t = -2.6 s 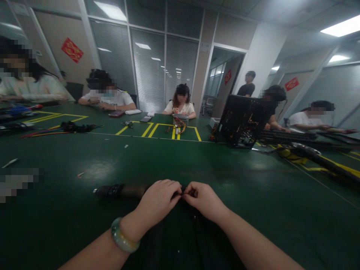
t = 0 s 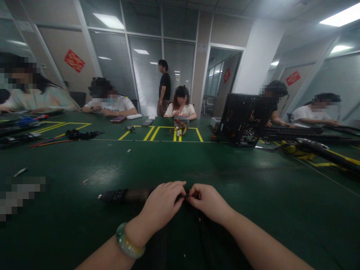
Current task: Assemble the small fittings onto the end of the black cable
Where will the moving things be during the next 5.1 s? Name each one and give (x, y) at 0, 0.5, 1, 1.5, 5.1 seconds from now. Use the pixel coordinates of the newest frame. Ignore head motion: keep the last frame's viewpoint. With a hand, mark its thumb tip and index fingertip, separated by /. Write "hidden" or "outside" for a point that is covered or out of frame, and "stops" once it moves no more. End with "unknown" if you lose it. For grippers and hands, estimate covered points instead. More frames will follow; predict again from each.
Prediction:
black cable with thick cylindrical end: (152, 196) (151, 196) (152, 196) (152, 196) (220, 231)
left hand: (180, 198)/(183, 197) (180, 198)/(184, 197) (180, 198)/(184, 198) (179, 199)/(183, 198) (206, 238)/(210, 199)

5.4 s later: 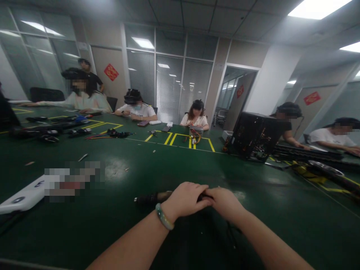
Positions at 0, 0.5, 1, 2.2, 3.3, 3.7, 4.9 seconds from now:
black cable with thick cylindrical end: (183, 198) (169, 194) (177, 181) (177, 185) (176, 189) (176, 192) (175, 195)
left hand: (212, 203)/(210, 188) (190, 201)/(190, 190) (194, 190)/(199, 179) (198, 189)/(196, 182) (196, 192)/(198, 189) (197, 197)/(198, 196) (198, 199)/(201, 197)
right hand: (205, 199)/(202, 197) (213, 191)/(212, 194) (213, 217)/(208, 205) (210, 209)/(216, 211) (208, 197)/(208, 198) (210, 206)/(209, 205) (207, 205)/(207, 205)

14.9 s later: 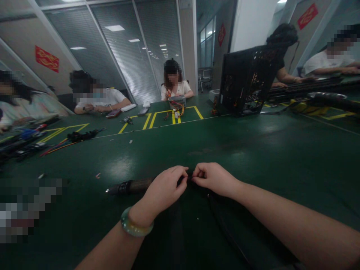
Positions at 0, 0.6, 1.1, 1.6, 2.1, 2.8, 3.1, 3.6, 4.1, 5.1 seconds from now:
black cable with thick cylindrical end: (154, 184) (154, 184) (155, 184) (155, 183) (156, 181) (157, 178) (157, 176) (157, 175) stops
left hand: (185, 181)/(187, 180) (185, 182)/(188, 180) (187, 181)/(187, 179) (186, 182)/(187, 180) (186, 184)/(186, 180) (184, 175)/(183, 173) (185, 173)/(184, 170) (184, 171)/(184, 169) (183, 172)/(184, 169) (185, 172)/(187, 170)
right hand: (195, 180)/(195, 180) (195, 180)/(195, 179) (195, 180)/(195, 179) (195, 180)/(195, 180) (194, 180)/(195, 181) (192, 174)/(193, 175) (191, 171)/(192, 172) (189, 169)/(191, 169) (191, 170)/(191, 171) (192, 171)/(193, 172)

